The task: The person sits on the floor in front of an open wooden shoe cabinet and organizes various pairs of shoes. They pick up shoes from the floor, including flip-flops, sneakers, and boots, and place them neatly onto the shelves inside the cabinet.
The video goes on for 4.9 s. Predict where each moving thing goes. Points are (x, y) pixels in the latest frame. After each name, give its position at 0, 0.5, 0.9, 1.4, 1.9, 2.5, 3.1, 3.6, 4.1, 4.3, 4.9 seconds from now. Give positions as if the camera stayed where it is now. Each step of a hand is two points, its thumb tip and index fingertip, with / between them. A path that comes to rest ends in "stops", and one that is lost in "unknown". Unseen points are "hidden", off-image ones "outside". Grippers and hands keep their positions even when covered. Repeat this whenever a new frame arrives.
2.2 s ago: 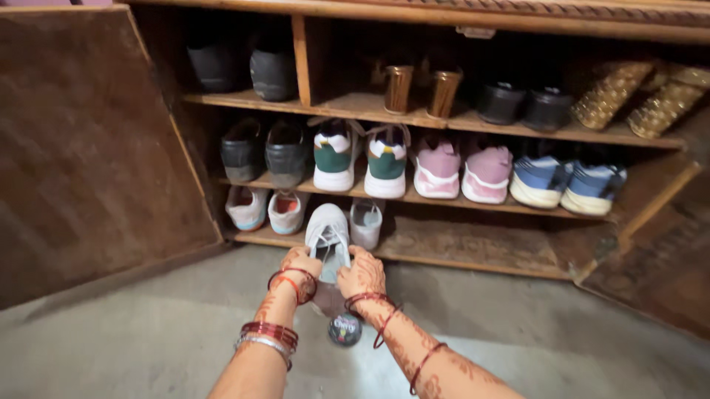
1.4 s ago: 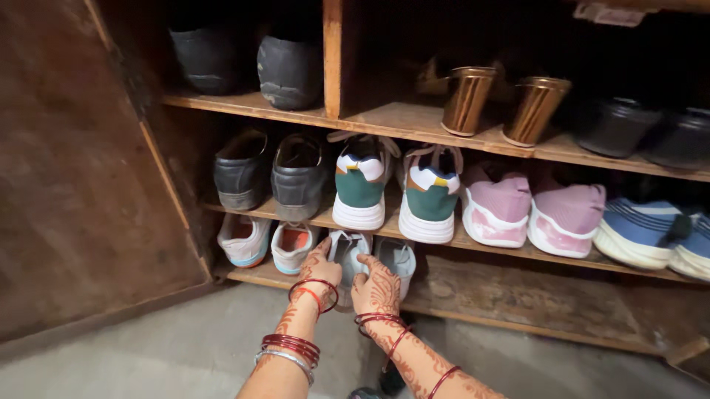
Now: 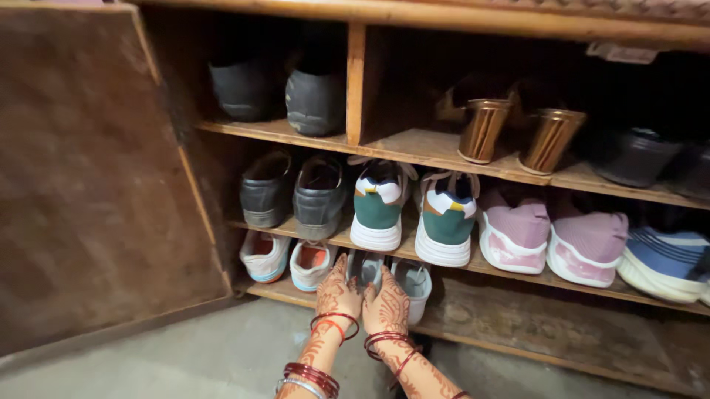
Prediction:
light grey sneaker: (364, 269) (372, 286) stops
left hand: (355, 277)/(342, 253) (351, 283)/(324, 262) outside/(103, 378) outside outside outside outside outside outside outside outside
right hand: (369, 284)/(383, 266) (364, 295)/(387, 272) (248, 360)/(308, 304) outside outside outside outside outside outside outside outside

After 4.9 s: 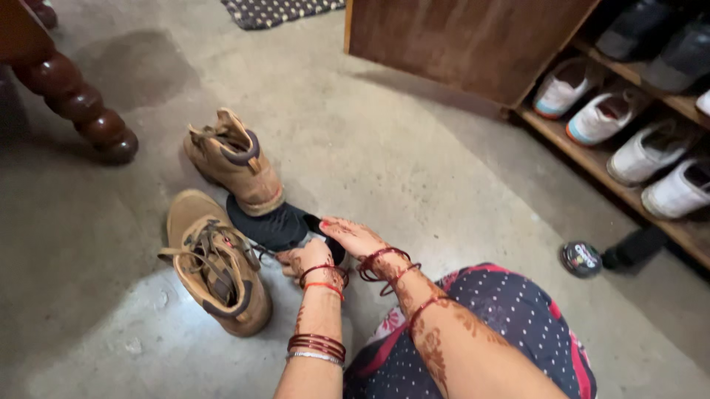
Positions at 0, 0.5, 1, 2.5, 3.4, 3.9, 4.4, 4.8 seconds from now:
black sneaker with white sole: (282, 228) (310, 230) (345, 194) (679, 199) (695, 251) (682, 228) (662, 228) (675, 224)
left hand: (313, 241)/(276, 256) (304, 228)/(292, 236) (357, 191)/(363, 189) (683, 226)/(639, 198) (684, 264)/(655, 234) (694, 218)/(676, 194) (682, 213)/(655, 194) (677, 215)/(642, 202)
right hand: (326, 226)/(326, 220) (343, 211)/(329, 212) (363, 172)/(375, 175) outside outside (675, 243)/outside (654, 241)/(690, 238) (695, 236)/outside

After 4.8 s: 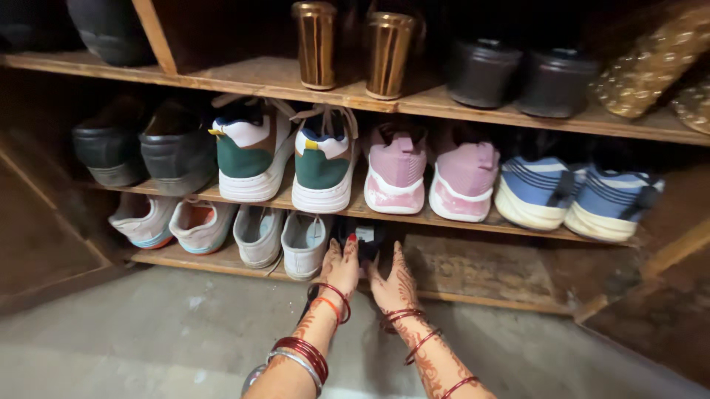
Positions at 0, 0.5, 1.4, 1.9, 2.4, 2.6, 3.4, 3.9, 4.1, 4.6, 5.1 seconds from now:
black sneaker with white sole: hidden outside outside outside outside outside outside (509, 362) (488, 329) (449, 280) (428, 260)
left hand: (353, 241)/(332, 237) (446, 288)/(391, 265) outside outside outside outside outside (494, 362)/(489, 369) (476, 346)/(471, 341) (434, 301)/(422, 272) (416, 268)/(407, 240)
right hand: (369, 264)/(400, 240) (458, 280)/(481, 267) outside outside outside outside outside (550, 393)/(527, 382) (502, 375)/(498, 360) (474, 310)/(478, 290) (442, 269)/(444, 249)

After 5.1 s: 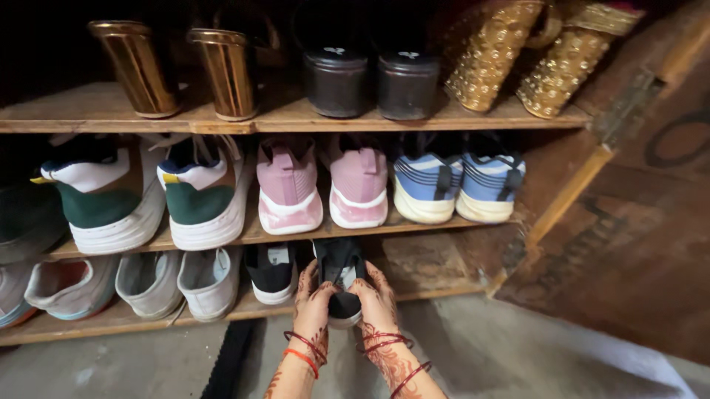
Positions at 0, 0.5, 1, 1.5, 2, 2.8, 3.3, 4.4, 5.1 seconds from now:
black sneaker with white sole: (342, 277) (329, 263) (330, 266) (326, 266) (337, 257) (329, 268) stops
left hand: (331, 288)/(320, 259) (317, 260)/(299, 245) (317, 255)/(300, 250) (312, 252)/(301, 253) (323, 256)/(310, 248) (323, 278)/(296, 257) (207, 344)/(148, 300) unknown
right hand: (355, 285)/(357, 262) (338, 258)/(344, 239) (336, 252)/(348, 239) (331, 256)/(348, 246) (334, 268)/(345, 253) (330, 274)/(360, 242) (232, 320)/(284, 269) unknown

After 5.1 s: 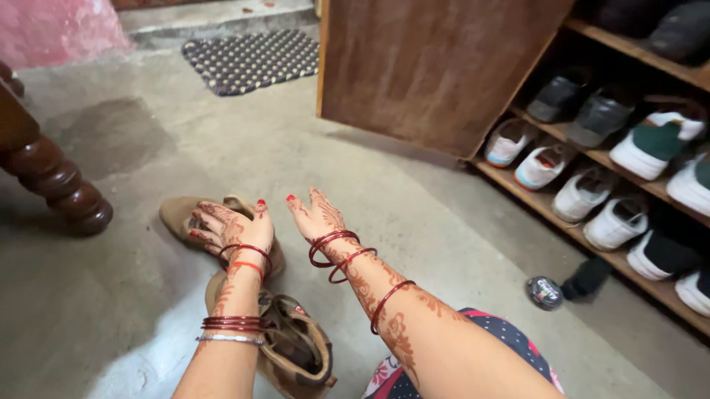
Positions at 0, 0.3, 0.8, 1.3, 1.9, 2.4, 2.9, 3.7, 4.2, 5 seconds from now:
tan lace-up boot: (205, 222) (213, 221) (230, 218) (297, 211) (470, 183) (635, 266) outside outside outside outside
left hand: (263, 204)/(201, 204) (249, 223)/(228, 233) (256, 235)/(233, 242) (316, 221)/(304, 217) (495, 196)/(489, 190) (651, 288)/(641, 277) outside outside outside outside
right hand: (290, 199)/(318, 188) (255, 223)/(270, 214) (266, 237)/(271, 233) (327, 224)/(336, 219) (513, 193)/(505, 195) (692, 293)/(673, 292) outside outside outside outside

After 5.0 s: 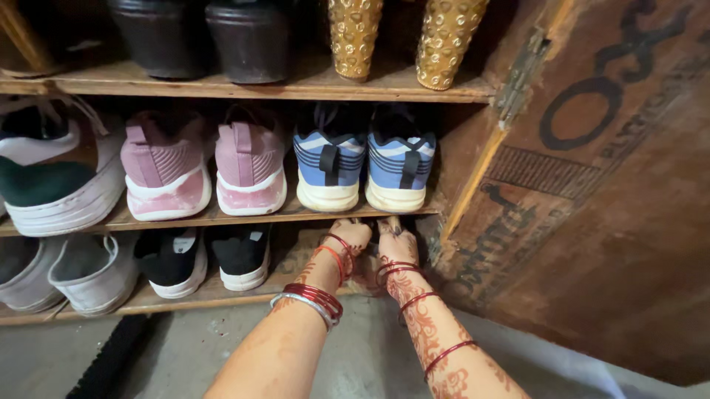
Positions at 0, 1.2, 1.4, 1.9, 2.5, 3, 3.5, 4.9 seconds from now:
left hand: (364, 239)/(361, 222) (310, 252)/(253, 241) (250, 263)/(182, 246) outside unknown
right hand: (382, 220)/(386, 236) (330, 262)/(369, 252) (275, 267)/(332, 246) outside unknown

